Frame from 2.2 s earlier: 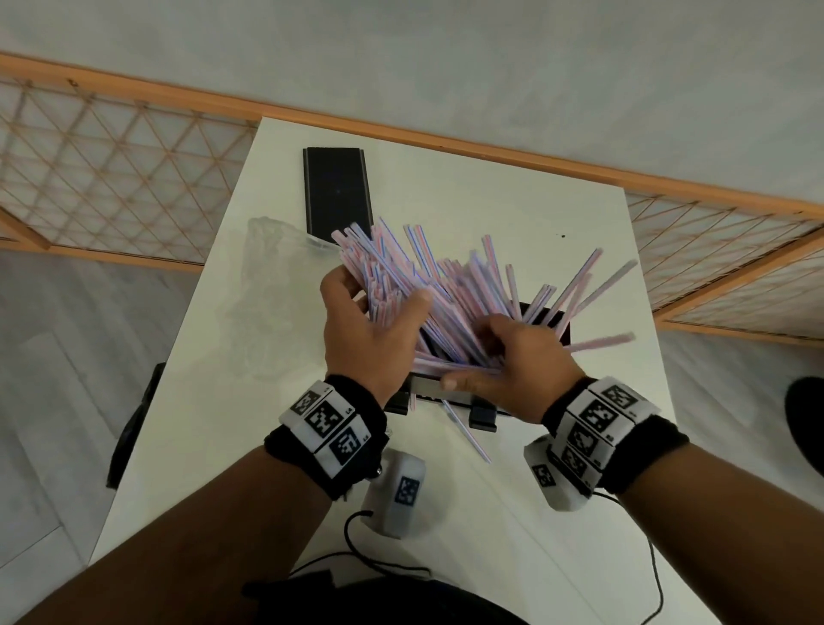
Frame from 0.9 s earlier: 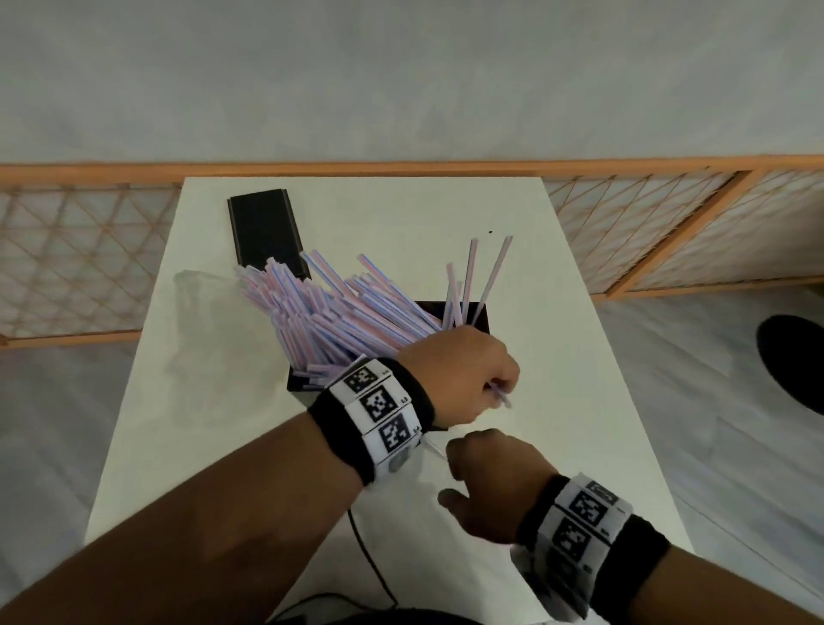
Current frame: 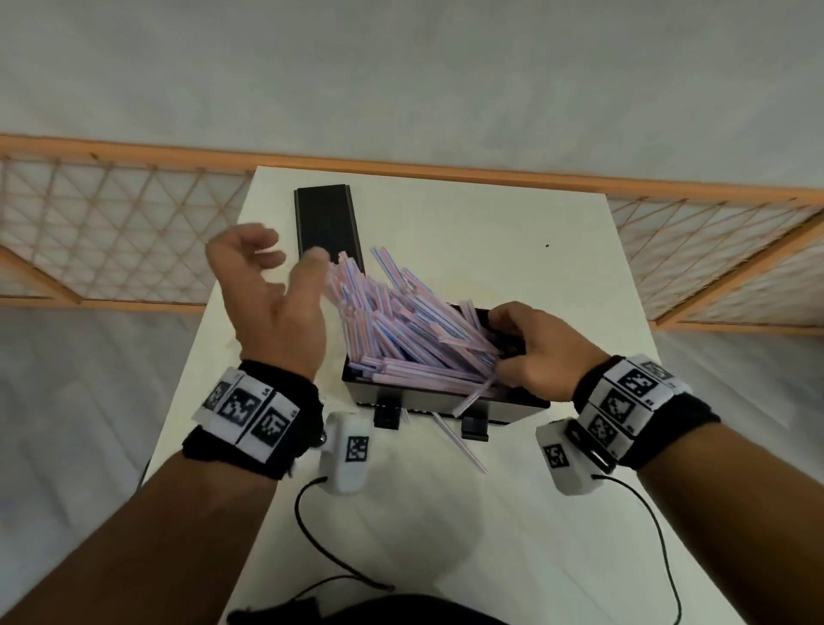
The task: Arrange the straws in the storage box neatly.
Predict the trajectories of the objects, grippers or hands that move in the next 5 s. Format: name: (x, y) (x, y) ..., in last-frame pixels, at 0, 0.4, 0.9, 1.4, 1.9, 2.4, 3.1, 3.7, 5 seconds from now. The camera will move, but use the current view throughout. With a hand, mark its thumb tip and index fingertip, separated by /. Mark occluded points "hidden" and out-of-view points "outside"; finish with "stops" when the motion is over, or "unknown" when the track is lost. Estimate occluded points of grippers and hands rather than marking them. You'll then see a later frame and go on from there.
bunch of pink and blue striped straws: (406, 329) (392, 323) (390, 296) (387, 322) (383, 317) (374, 314) (399, 314) stops
left hand: (320, 254)/(274, 235) (408, 295)/(375, 277) (398, 266)/(376, 252) (364, 272)/(333, 277) (358, 279)/(332, 279) (374, 285)/(327, 283) (446, 331)/(439, 332) (450, 347)/(446, 351) (535, 302)/(478, 222)
right hand: (493, 369)/(486, 323) (414, 389)/(439, 326) (397, 354)/(428, 305) (435, 403)/(465, 396) (409, 424)/(438, 400) (409, 411)/(443, 390) (432, 442)/(444, 433) (424, 430)/(436, 426) (489, 358)/(506, 356)

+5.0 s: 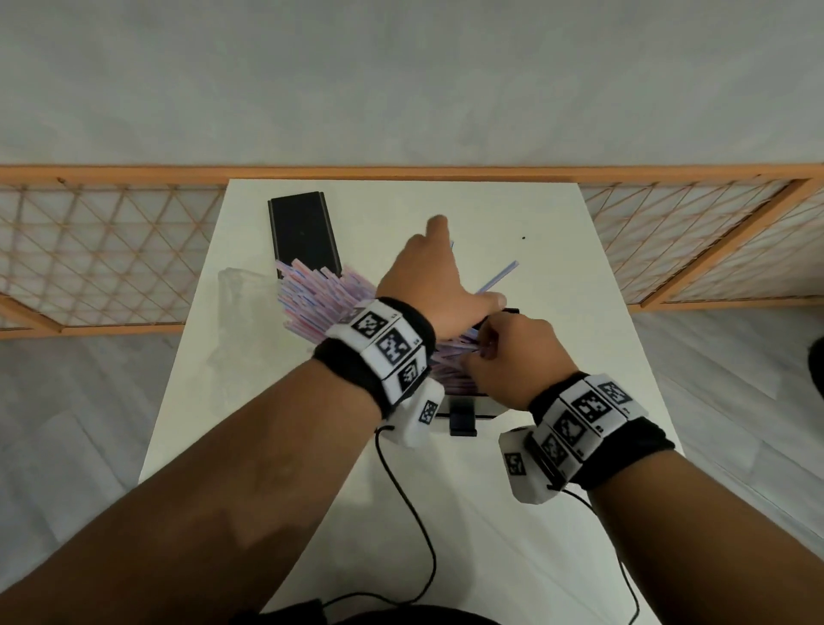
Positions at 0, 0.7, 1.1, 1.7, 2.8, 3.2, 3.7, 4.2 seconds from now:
bunch of pink and blue striped straws: (350, 304) (350, 304) (350, 304) (346, 322) (354, 322) (358, 323) (356, 321) (370, 326)
single blue striped straw: (498, 277) (492, 262) (466, 238) hidden hidden hidden hidden hidden
left hand: (505, 295)/(445, 220) (502, 270)/(494, 278) (472, 191)/(467, 203) (274, 266)/(302, 281) (285, 268)/(312, 276) (320, 286)/(306, 293) (322, 288)/(306, 303) (314, 277)/(289, 286)
right hand: (467, 354)/(483, 350) (458, 331)/(470, 329) (466, 269)/(461, 287) (411, 375)/(430, 336) (412, 385)/(441, 377) (396, 413)/(408, 383) (399, 413)/(410, 394) (428, 406)/(438, 389)

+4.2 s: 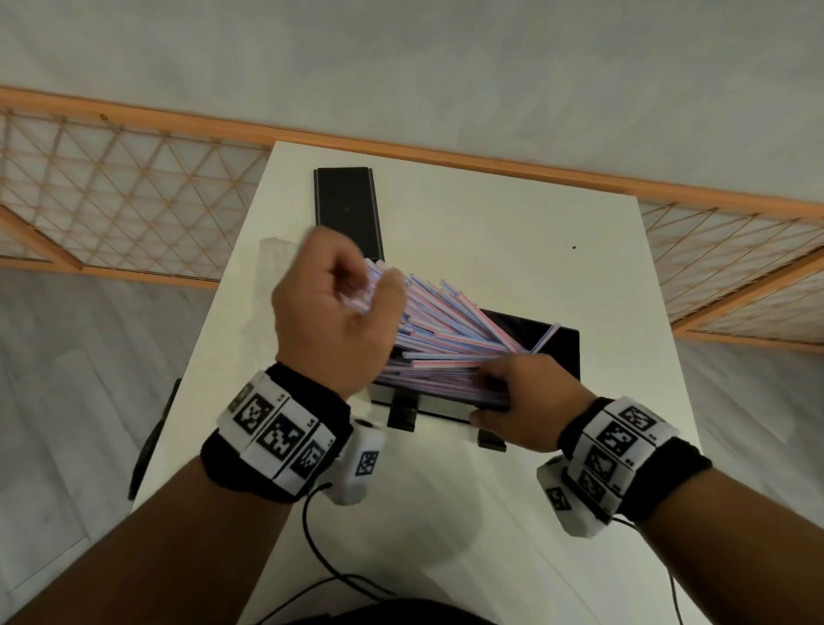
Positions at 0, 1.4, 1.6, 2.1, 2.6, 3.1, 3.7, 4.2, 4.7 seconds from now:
bunch of pink and blue striped straws: (431, 329) (427, 320) (429, 317) (431, 320) (435, 324) (432, 323) (417, 308) (434, 337) (426, 327)
left hand: (390, 271)/(361, 276) (458, 427)/(457, 390) (460, 439)/(454, 397) (461, 429)/(475, 373) (461, 424)/(477, 375) (466, 427)/(471, 379) (454, 417)/(459, 374) (396, 284)/(381, 294) (348, 256)/(376, 276)
right hand: (471, 417)/(481, 400) (483, 432)/(487, 404) (482, 433)/(482, 409) (500, 420)/(509, 395) (557, 369)/(562, 372) (573, 399)/(578, 402) (448, 375)/(462, 356) (457, 408)/(484, 391) (439, 426)/(459, 383)

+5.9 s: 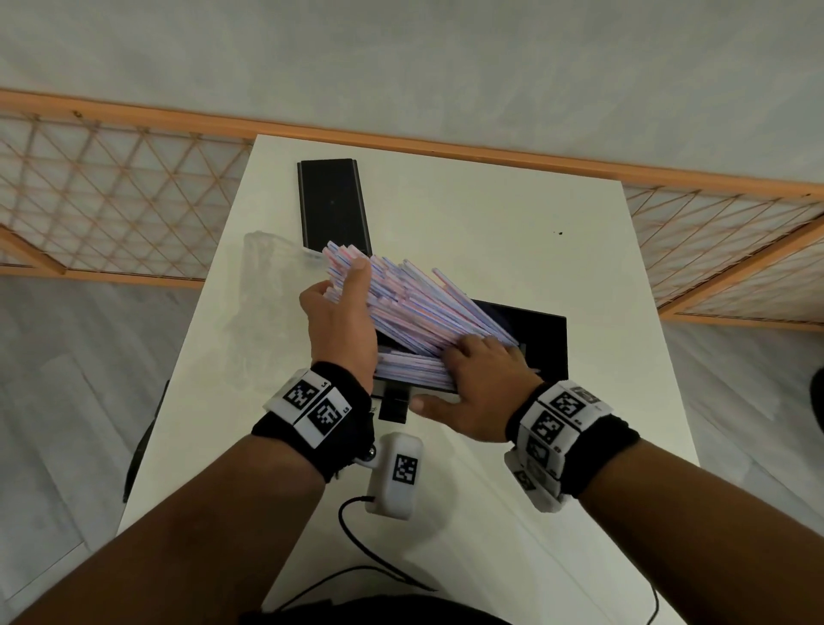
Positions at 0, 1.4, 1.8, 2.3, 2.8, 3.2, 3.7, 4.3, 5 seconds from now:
bunch of pink and blue striped straws: (412, 316) (413, 315) (413, 325) (431, 321) (427, 317) (426, 315) (428, 315) (421, 315) (440, 325)
left hand: (363, 251)/(346, 278) (402, 303)/(372, 290) (411, 397)/(368, 369) (435, 414)/(453, 366) (452, 436)/(453, 364) (443, 424)/(456, 365) (449, 425)/(449, 372) (482, 411)/(478, 365) (399, 303)/(368, 324)
right hand: (415, 403)/(442, 364) (445, 412)/(424, 390) (469, 418)/(491, 367) (472, 406)/(482, 386) (474, 408)/(483, 386) (458, 427)/(466, 374) (465, 418)/(474, 386) (464, 410)/(476, 370) (407, 395)/(407, 364)

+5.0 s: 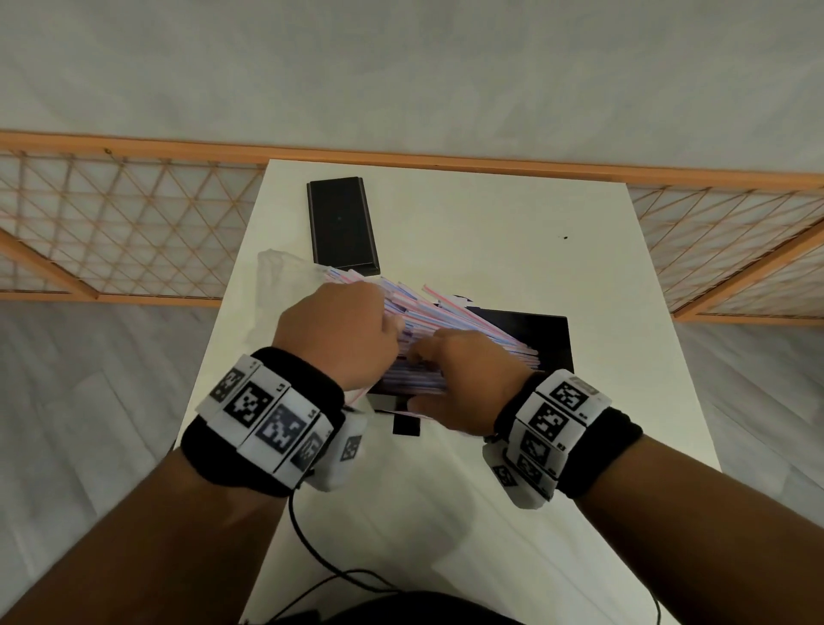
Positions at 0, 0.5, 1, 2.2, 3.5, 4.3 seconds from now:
bunch of pink and blue striped straws: (431, 329) (428, 354) (428, 354) (437, 336) (421, 338) (446, 368)
left hand: (399, 311)/(369, 331) (343, 217)/(344, 284) (335, 185)/(360, 219) (466, 396)/(457, 397) (292, 226)/(269, 222) (404, 355)/(414, 355)
right hand: (412, 400)/(412, 370) (347, 393)/(345, 363) (457, 221)/(452, 264) (469, 434)/(462, 426) (476, 368)/(484, 341) (402, 423)/(416, 330)

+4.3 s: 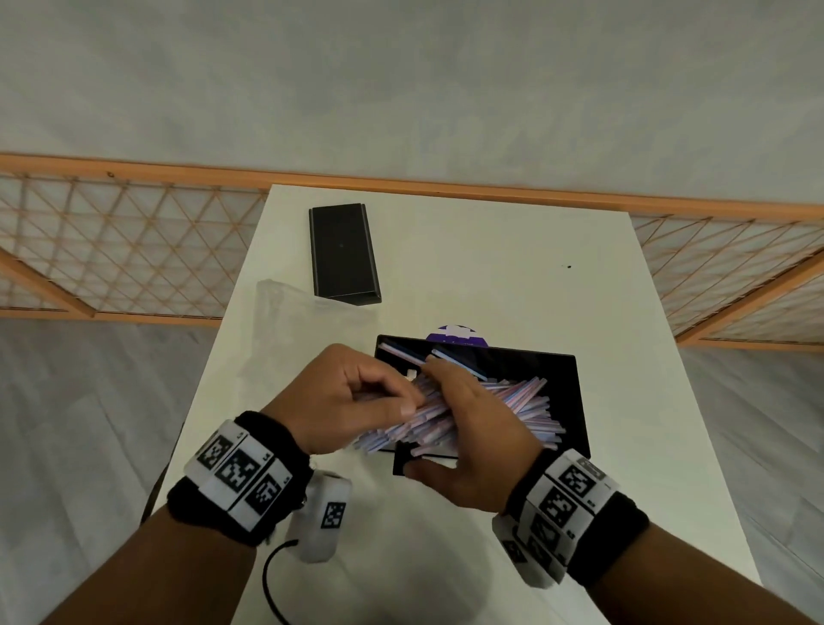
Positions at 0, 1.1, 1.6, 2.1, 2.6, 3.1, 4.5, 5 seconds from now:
bunch of pink and blue striped straws: (451, 412) (523, 392) (522, 394) (520, 397) (435, 408) (446, 402) (523, 401) (523, 400)
left hand: (407, 402)/(417, 399) (467, 345)/(469, 345) unknown
right hand: (404, 471)/(418, 369) (423, 491)/(406, 414) unknown

